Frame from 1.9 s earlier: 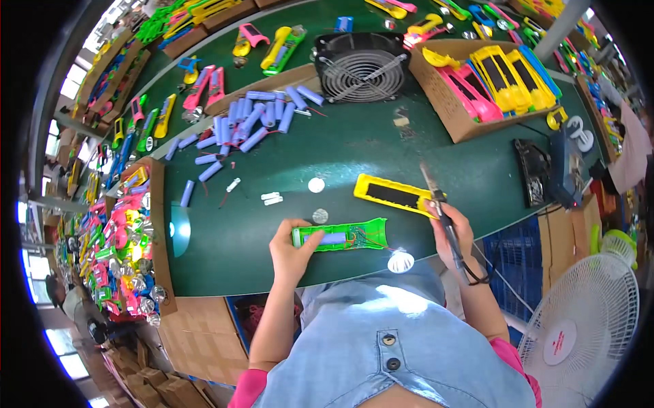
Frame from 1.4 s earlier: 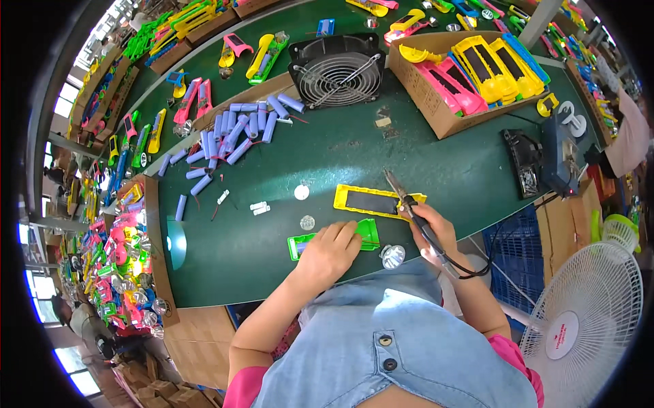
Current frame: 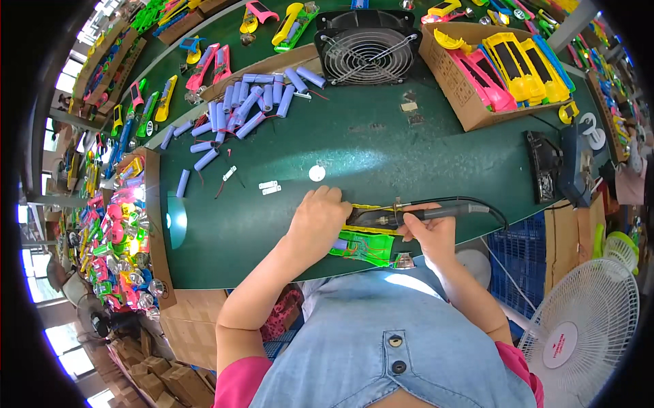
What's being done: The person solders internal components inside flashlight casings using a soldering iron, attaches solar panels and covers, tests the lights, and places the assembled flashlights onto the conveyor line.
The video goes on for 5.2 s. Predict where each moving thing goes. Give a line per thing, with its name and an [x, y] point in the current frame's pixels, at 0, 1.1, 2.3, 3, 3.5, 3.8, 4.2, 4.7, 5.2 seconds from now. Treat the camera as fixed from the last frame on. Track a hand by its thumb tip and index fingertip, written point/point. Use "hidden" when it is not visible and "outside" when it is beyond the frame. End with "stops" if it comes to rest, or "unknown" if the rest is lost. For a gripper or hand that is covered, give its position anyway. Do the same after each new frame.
soldering iron: [424, 214] [442, 228] [462, 227] [447, 217] [434, 252] [393, 236] [398, 231] [467, 220] [479, 211]
green flashlight casing: [354, 246] [354, 246] [354, 246] [354, 246] [354, 246] [353, 242] [357, 240] [358, 236] [279, 7]
yellow solar panel cover: [370, 218] [379, 220] [355, 214] [355, 214] [355, 215] [356, 212] [359, 212] [358, 218] outside
left hand: [339, 217]/[339, 217] [335, 216]/[338, 216] [359, 220]/[361, 219] [358, 220]/[360, 220] [357, 220]/[359, 220] [358, 221]/[359, 219] [333, 259]/[342, 199] [323, 236]/[316, 222] [267, 38]/[243, 30]
right hand: [406, 216]/[406, 209] [422, 241]/[433, 218] [431, 230]/[438, 214] [424, 223]/[428, 208] [406, 261]/[415, 230] [377, 266]/[390, 221] [379, 262]/[391, 217] [437, 236]/[460, 209] [471, 215]/[478, 202]

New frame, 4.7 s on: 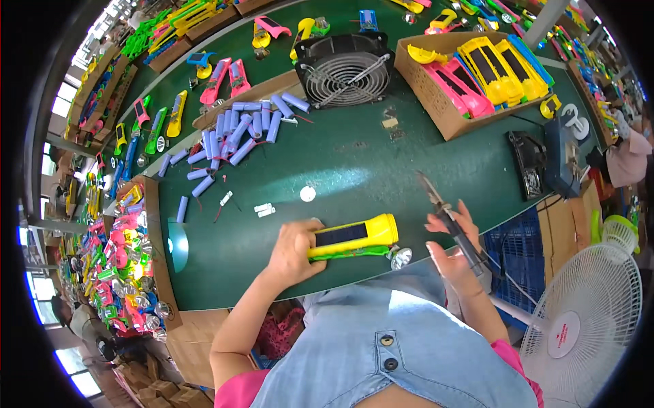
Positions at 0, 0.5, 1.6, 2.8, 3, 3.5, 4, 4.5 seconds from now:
soldering iron: [453, 227] [466, 217] [469, 95] [421, 215] [415, 227] [411, 218] stops
green flashlight casing: [349, 252] [261, 38] [289, 60] stops
yellow solar panel cover: [349, 235] [250, 26] [283, 53] stops
pink flashlight casing: [238, 78] [238, 78] [271, 120] [353, 266] [341, 260] stops
yellow solar panel cover: hidden hidden [482, 62] [374, 233] [362, 232] stops
left hand: [319, 254]/[310, 241] [252, 67]/[229, 61] [238, 141]/[249, 101] [350, 248]/[352, 241] [322, 236]/[325, 234] stops
right hand: [426, 246]/[445, 218] [459, 222]/[464, 209] [455, 97]/[467, 74] [413, 220]/[412, 200] [406, 230]/[405, 218] [399, 220]/[397, 215] [393, 222]/[391, 217] [389, 225]/[387, 217]

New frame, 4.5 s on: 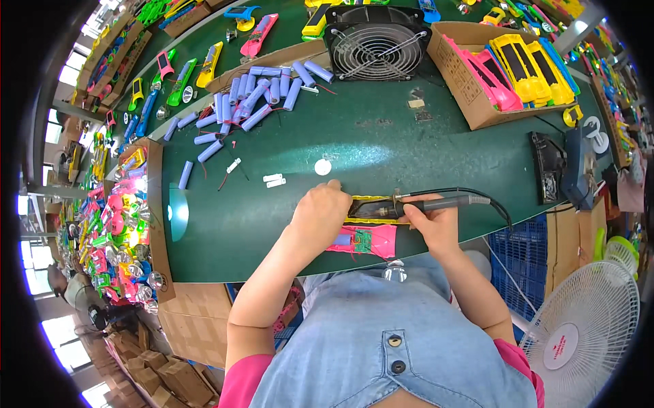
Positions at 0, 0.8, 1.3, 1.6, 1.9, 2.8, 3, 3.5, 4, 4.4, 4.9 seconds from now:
soldering iron: [424, 205] [445, 226] [444, 217] [442, 213] [430, 211] [447, 203] [446, 204] [432, 238] [406, 223] [416, 211] [453, 254]
pink flashlight casing: [354, 240] [354, 240] [354, 240] [354, 240] [354, 240] [354, 240] [354, 240] [354, 240] [361, 231] stops
yellow solar panel cover: [374, 209] [383, 210] [382, 211] [384, 209] [373, 207] [360, 206] [359, 206] [358, 205] [363, 193] stops
left hand: [333, 209]/[339, 209] [332, 208]/[338, 206] [333, 207]/[336, 207] [371, 242]/[381, 226] [373, 235]/[381, 220] [362, 209]/[364, 209] [363, 209]/[363, 210] [361, 210]/[361, 211] [356, 244]/[364, 229] [361, 254]/[371, 241] [361, 237]/[360, 234]
right hand: [406, 208]/[404, 199] [429, 231]/[436, 215] [425, 231]/[431, 203] [424, 229]/[429, 202] [412, 224]/[419, 195] [429, 208]/[430, 198] [428, 209]/[429, 199] [414, 241]/[424, 217] [387, 250]/[397, 205] [394, 243]/[398, 199] [431, 254]/[440, 243]

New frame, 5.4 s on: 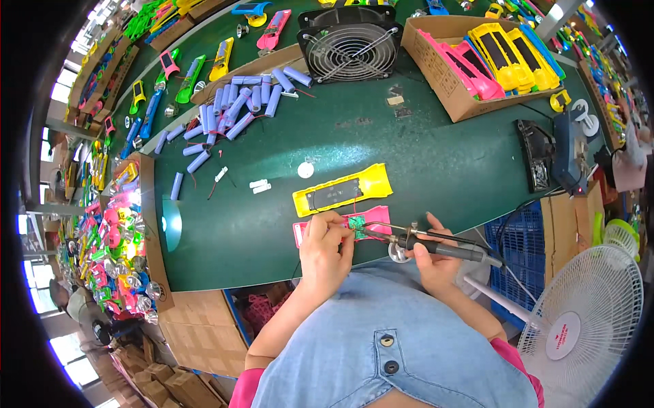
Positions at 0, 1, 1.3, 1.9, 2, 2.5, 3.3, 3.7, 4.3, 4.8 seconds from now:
soldering iron: [434, 247] [439, 249] [439, 249] [442, 246] [445, 241] [445, 233] [449, 233] [435, 225] [419, 220] [412, 205]
yellow solar panel cover: [340, 191] [340, 191] [340, 191] [340, 191] [340, 191] [340, 191] [340, 191] [340, 191] [356, 207] [353, 207]
left hand: [348, 236]/[348, 234] [348, 234]/[347, 231] [345, 243]/[343, 238] [333, 250]/[338, 238] [343, 250]/[350, 240] [348, 240]/[353, 237] [349, 240]/[353, 237] [339, 235]/[342, 226] [308, 215]/[309, 211] [319, 209]/[321, 210]
right hand: [413, 249]/[417, 235] [421, 248]/[428, 235] [419, 248]/[425, 235] [422, 246]/[427, 233] [424, 243]/[429, 229] [422, 236]/[426, 223] [428, 235]/[431, 223] [420, 224]/[420, 210] [403, 223]/[401, 208] [394, 209]/[395, 199]

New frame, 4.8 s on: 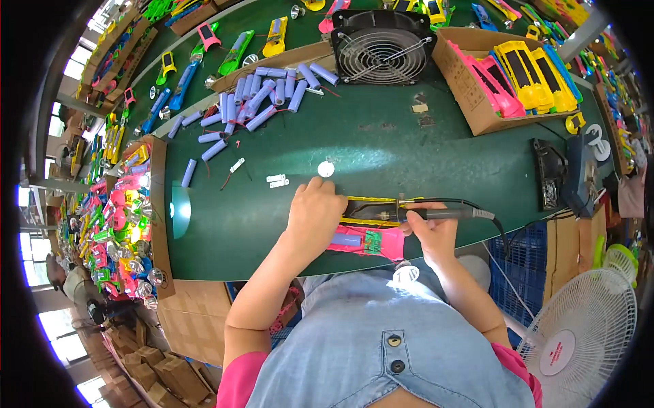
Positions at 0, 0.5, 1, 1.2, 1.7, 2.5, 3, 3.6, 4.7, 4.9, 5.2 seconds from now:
soldering iron: [427, 214] [419, 214] [472, 224] [522, 232] [547, 94] [530, 201] [473, 207] [460, 213] [451, 217] stops
pink flashlight casing: [361, 241] [361, 241] [361, 241] [361, 241] [361, 241] [361, 241] [374, 220] outside [309, 11] stops
yellow solar panel cover: [372, 211] [368, 212] [376, 210] [373, 212] [374, 209] [371, 204] [367, 202] outside [298, 5] stops
yellow solar panel cover: [521, 73] [521, 73] [521, 73] [521, 73] [522, 69] [483, 166] [435, 174] [437, 179] [430, 187] [432, 184] [435, 176]
pink flashlight casing: [334, 14] [334, 14] [334, 14] [334, 14] [334, 14] [334, 14] [334, 14] [334, 14] outside outside [342, 218]
left hand: [335, 209]/[336, 211] [333, 209]/[334, 210] [331, 206]/[333, 208] [326, 211]/[329, 209] [330, 206]/[330, 206] [332, 196]/[341, 183] [343, 237]/[321, 218] [267, 4]/[242, 8] [365, 13]/[378, 2] outside [381, 253]/[408, 206]
right hand: [410, 216]/[411, 206] [397, 214]/[399, 208] [455, 221]/[460, 210] [514, 220]/[521, 211] [536, 98]/[547, 78] [529, 189]/[538, 174] [458, 207]/[474, 188] [450, 219]/[461, 201] [441, 227]/[448, 211] [446, 224]/[452, 210] [451, 220]/[455, 206]

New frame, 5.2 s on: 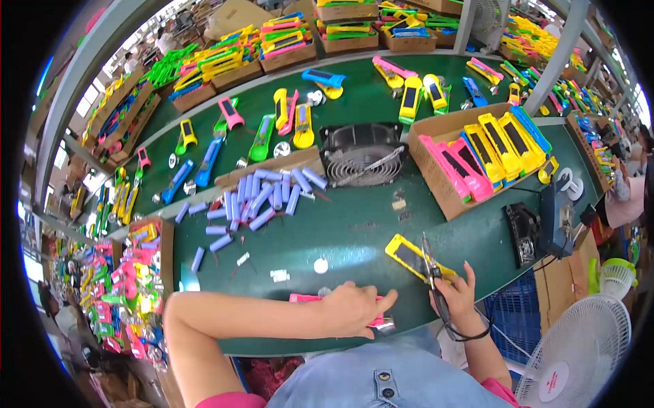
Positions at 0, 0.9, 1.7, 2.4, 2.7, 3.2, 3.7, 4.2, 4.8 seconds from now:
soldering iron: [437, 291] [416, 319] [405, 289] [422, 302] [420, 299] [418, 299] [439, 306] [426, 291] [420, 320]
yellow solar panel cover: [416, 260] [363, 298] [361, 296] [367, 298] [366, 298] [365, 296] [347, 295] stops
pink flashlight casing: [337, 306] [343, 321] stops
left hand: [373, 330]/[392, 290] [327, 293]/[328, 290] [327, 293]/[330, 293] [326, 293]/[329, 292] [325, 293]/[329, 290] [358, 323]/[363, 317] [351, 296]/[353, 296] stops
right hand: [434, 293]/[435, 283] [394, 320]/[398, 306] [388, 291]/[388, 287] [409, 313]/[417, 294] [404, 314]/[414, 290] [402, 311]/[409, 286] [413, 308]/[419, 296] [410, 294]/[411, 286] [397, 323]/[405, 302]

